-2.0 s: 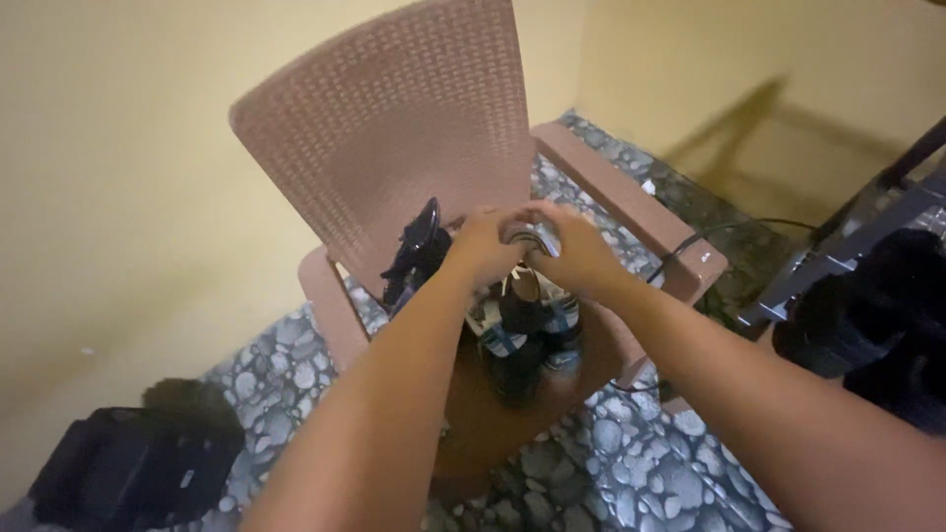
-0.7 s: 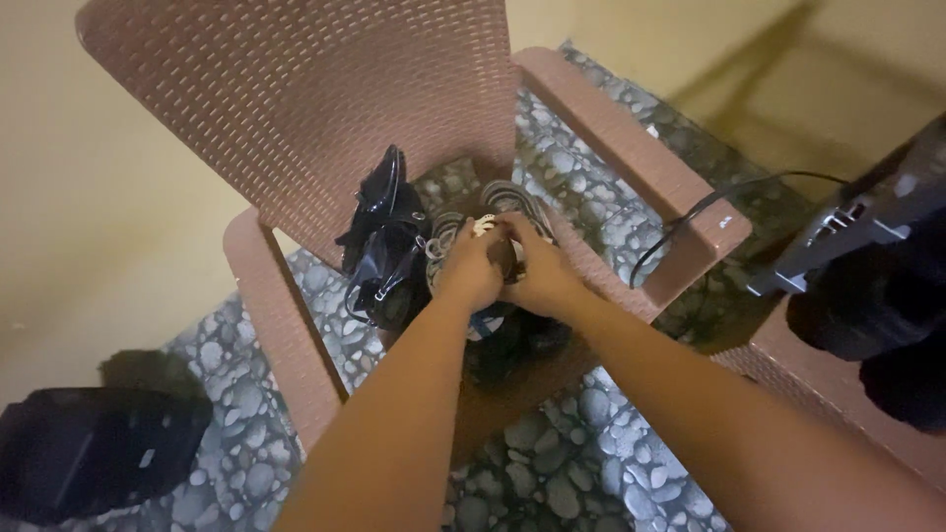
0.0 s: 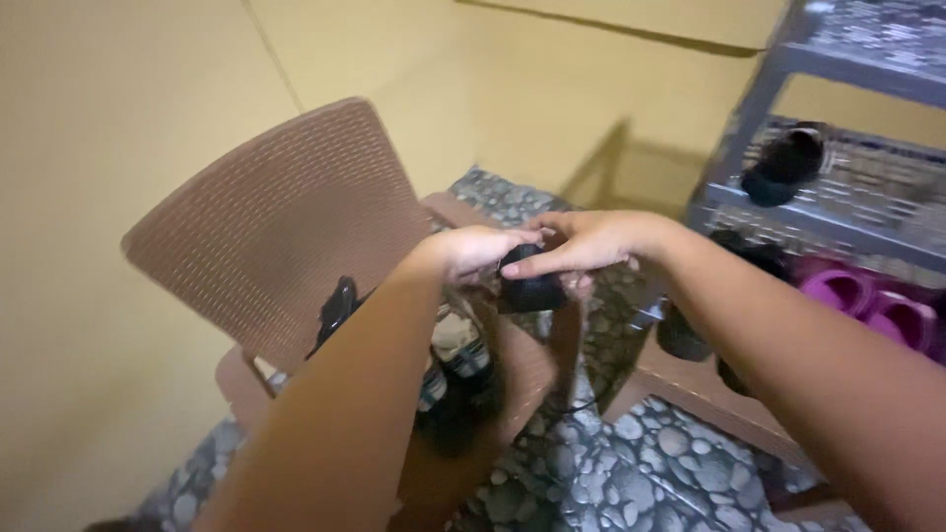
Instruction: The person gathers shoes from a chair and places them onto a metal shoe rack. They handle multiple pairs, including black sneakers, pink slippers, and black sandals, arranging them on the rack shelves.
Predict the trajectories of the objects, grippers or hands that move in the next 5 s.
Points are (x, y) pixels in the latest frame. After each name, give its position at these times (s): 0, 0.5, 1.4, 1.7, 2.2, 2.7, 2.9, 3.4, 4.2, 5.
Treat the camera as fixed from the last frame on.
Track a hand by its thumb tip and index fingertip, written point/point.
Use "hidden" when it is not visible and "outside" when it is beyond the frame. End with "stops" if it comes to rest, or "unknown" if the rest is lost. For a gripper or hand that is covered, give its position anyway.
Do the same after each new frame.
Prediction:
black shoe with white bow: (529, 276) (753, 259) (939, 214) (944, 206) (891, 208) (885, 210) (872, 209) (843, 223) stops
black shoe with white bow: (783, 164) (783, 164) (783, 164) (783, 164) (809, 159) (800, 168) (788, 175) (776, 184) (760, 205) (765, 201)
left hand: (536, 241)/(538, 254) (750, 221)/(743, 221) (926, 191)/outside (930, 184)/(898, 168) (849, 189)/(837, 176) (813, 185)/(801, 182) (800, 192)/(795, 185) (793, 197)/(773, 192) (783, 202)/(787, 193) (780, 205)/(778, 193)
right hand: (509, 276)/(528, 248) (800, 181)/(773, 212) outside outside/(945, 183) (918, 196)/(900, 196) (877, 173)/(857, 198) (839, 195)/(849, 203) (819, 206)/(831, 204) (821, 213)/(844, 228) (830, 215)/(843, 226)

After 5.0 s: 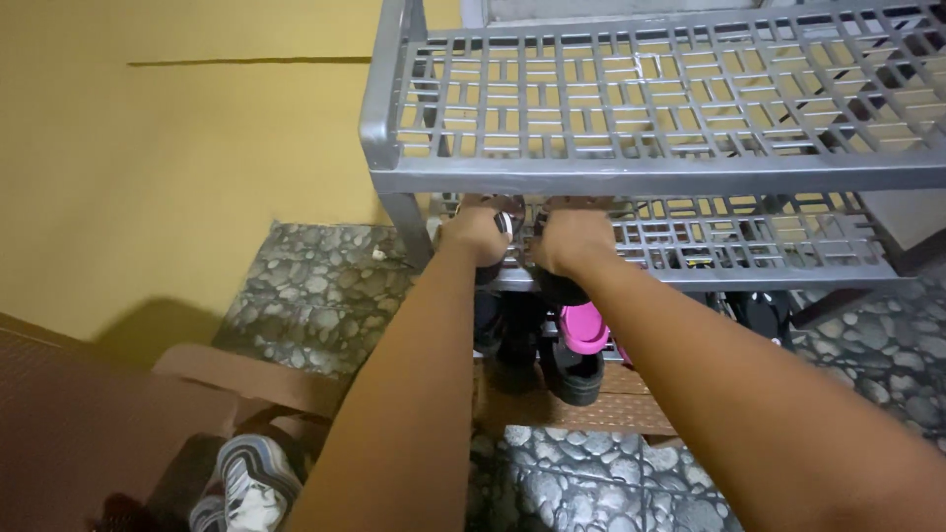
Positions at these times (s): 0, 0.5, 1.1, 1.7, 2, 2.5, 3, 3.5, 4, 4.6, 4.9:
black shoe with white bow: (559, 259) (568, 245) (540, 231) (533, 237) (535, 241) (537, 239) (542, 247) (545, 243) (544, 235) stops
left hand: (509, 238)/(506, 221) (536, 241)/(510, 226) (562, 237)/(550, 197) (543, 204)/(511, 197) (522, 229)/(493, 227) (509, 250)/(489, 240) (515, 235)/(500, 236) (525, 215)/(506, 211) (623, 271)/(596, 271) (628, 313)/(608, 318) (635, 290)/(610, 279)
right hand: (548, 246)/(566, 246) (552, 226)/(586, 216) (538, 199)/(571, 187) (527, 200)/(553, 183) (527, 213)/(556, 193) (550, 212)/(564, 218) (545, 222)/(561, 220) (546, 231)/(568, 226) (635, 301)/(635, 322) (632, 334)/(623, 308) (623, 308)/(645, 292)

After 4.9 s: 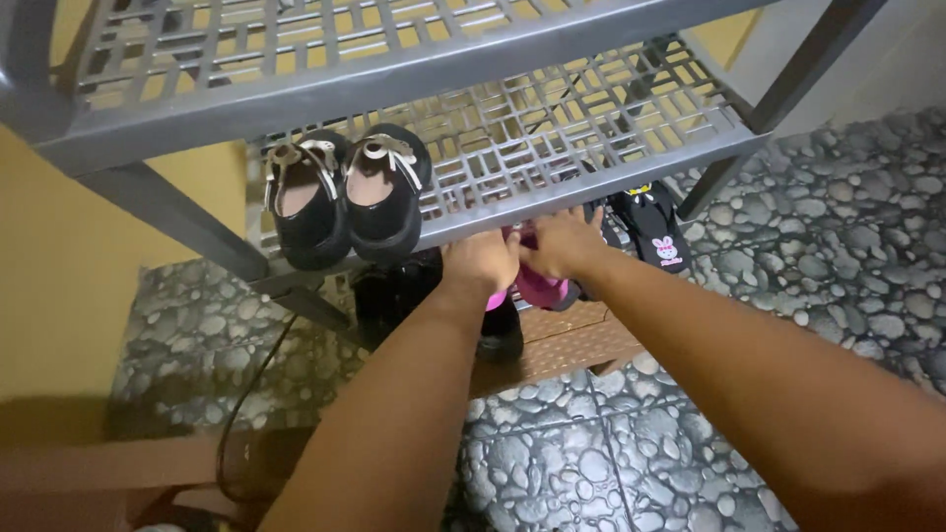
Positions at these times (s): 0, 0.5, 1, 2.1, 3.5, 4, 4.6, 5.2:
pink clog slipper: (495, 293) (477, 271) (465, 274) (459, 267) (473, 276) (470, 275) (489, 300) (472, 287)
pink clog slipper: (541, 276) (539, 267) (532, 276) (534, 276) (550, 271) (542, 266) (526, 259) (537, 255)
black flip-flop with bunny print: (606, 229) (606, 229) (606, 229) hidden (603, 242) (600, 242) (588, 241) (591, 239)
left hand: (518, 231)/(493, 227) (517, 243)/(498, 242) (492, 250)/(493, 252) (536, 273)/(498, 214) (563, 317)/(545, 223) (543, 287)/(539, 237) (518, 267)/(494, 253) (444, 311)/(434, 266)
right hand: (516, 255)/(538, 232) (533, 248)/(545, 216) (529, 262)/(541, 248) (545, 271)/(545, 240) (552, 252)/(552, 221) (561, 247)/(562, 234) (559, 244)/(564, 224) (472, 321)/(458, 260)

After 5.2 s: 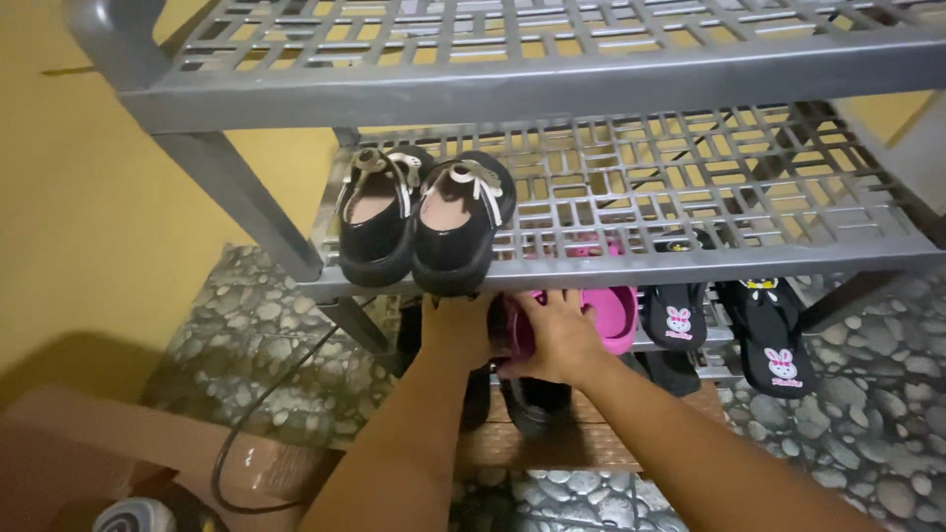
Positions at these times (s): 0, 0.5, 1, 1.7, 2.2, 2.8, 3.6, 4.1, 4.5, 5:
pink clog slipper: (523, 328) (517, 320) (536, 312) (536, 312) (536, 312) (536, 312) (536, 312) (536, 312) (539, 336) (536, 322)
pink clog slipper: (609, 315) (609, 315) (609, 315) (609, 315) (595, 311) (582, 306) (603, 305) (602, 312) (593, 329) (595, 327)
left hand: (487, 346)/(488, 298) (478, 339)/(494, 291) (435, 332)/(437, 287) (430, 313)/(434, 304) (648, 294)/(599, 299) (657, 367)/(684, 292) (634, 285)/(620, 296) (584, 296)/(584, 287) (569, 284)/(533, 270) (531, 287)/(508, 306)
right hand: (515, 365)/(515, 296) (505, 364)/(509, 283) (453, 376)/(457, 310) (450, 365)/(454, 291) (633, 303)/(649, 257) (719, 336)/(722, 290) (656, 302)/(668, 276) (636, 338)/(639, 302) (559, 305)/(585, 283) (550, 325)/(580, 274)

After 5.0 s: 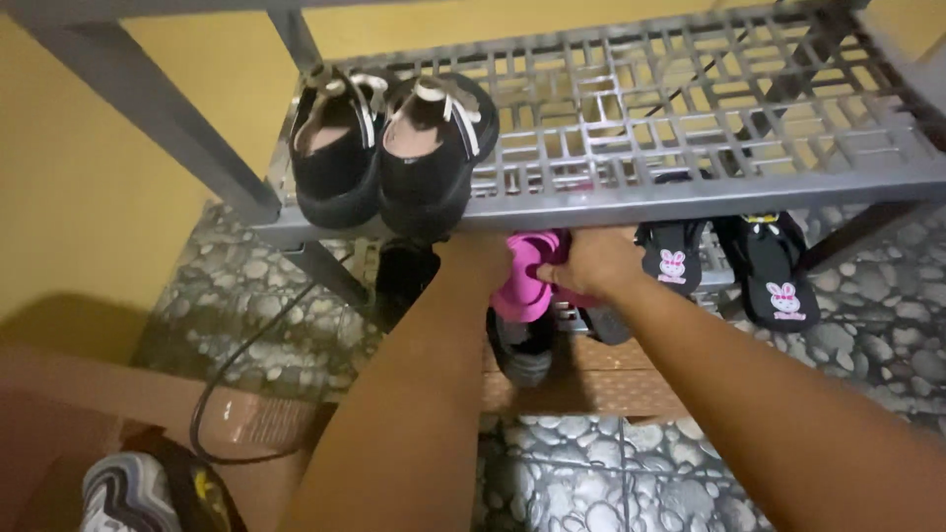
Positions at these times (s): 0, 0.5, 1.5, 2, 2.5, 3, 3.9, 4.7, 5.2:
pink clog slipper: (525, 276) (523, 278) (513, 276) (512, 269) (532, 240) (532, 240) hidden hidden hidden
small black sandal: hidden hidden hidden (439, 264) (395, 327) (395, 327) hidden hidden hidden
small black sandal: (401, 278) (401, 278) (401, 278) (399, 267) (370, 301) (291, 398) hidden hidden hidden
left hand: (520, 239)/(495, 261) (509, 240)/(500, 257) (492, 233)/(460, 216) (478, 287)/(446, 230) (461, 307)/(458, 260) (301, 208)/(339, 159) unknown
right hand: (538, 278)/(570, 222) (538, 286)/(566, 229) (505, 248)/(541, 224) (483, 300)/(483, 238) (446, 300)/(441, 250) (282, 201)/(254, 182) unknown

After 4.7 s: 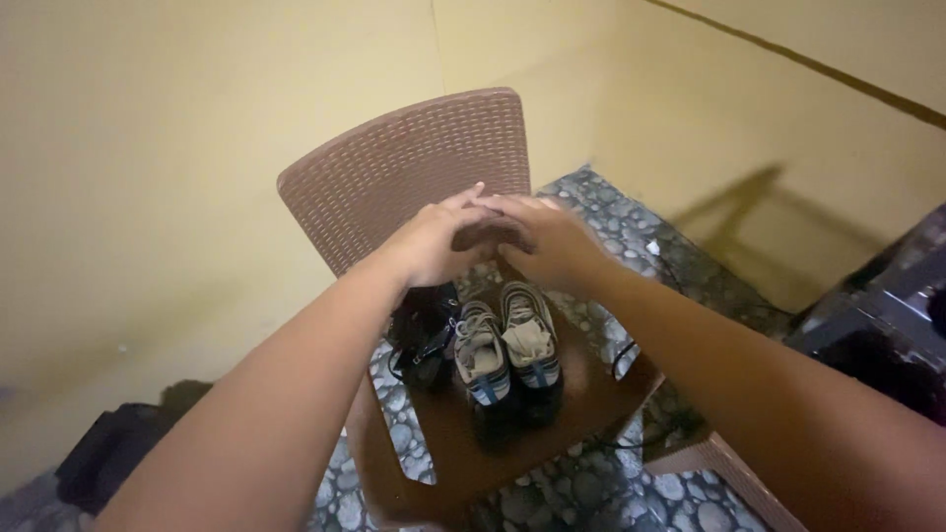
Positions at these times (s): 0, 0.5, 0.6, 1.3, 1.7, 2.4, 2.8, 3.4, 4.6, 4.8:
glossy black pointed shoe: (426, 318) (426, 318) (426, 318) (426, 318) (419, 306) (421, 303) (413, 282) (424, 271) (416, 349) (415, 360)
left hand: (485, 258)/(493, 224) (445, 285)/(452, 255) (439, 288)/(444, 261) (444, 323)/(432, 286) (433, 329)/(422, 291) (429, 329)/(416, 296) (416, 311)/(409, 286) (419, 300)/(399, 275) (410, 349)/(411, 355) (410, 359)/(411, 364)
right hand: (504, 255)/(482, 200) (464, 282)/(444, 244) (457, 287)/(436, 253) (447, 311)/(438, 275) (424, 310)/(424, 281) (420, 309)/(424, 286) (411, 302)/(413, 279) (440, 277)/(442, 261) (441, 363)/(454, 342) (440, 369)/(457, 343)

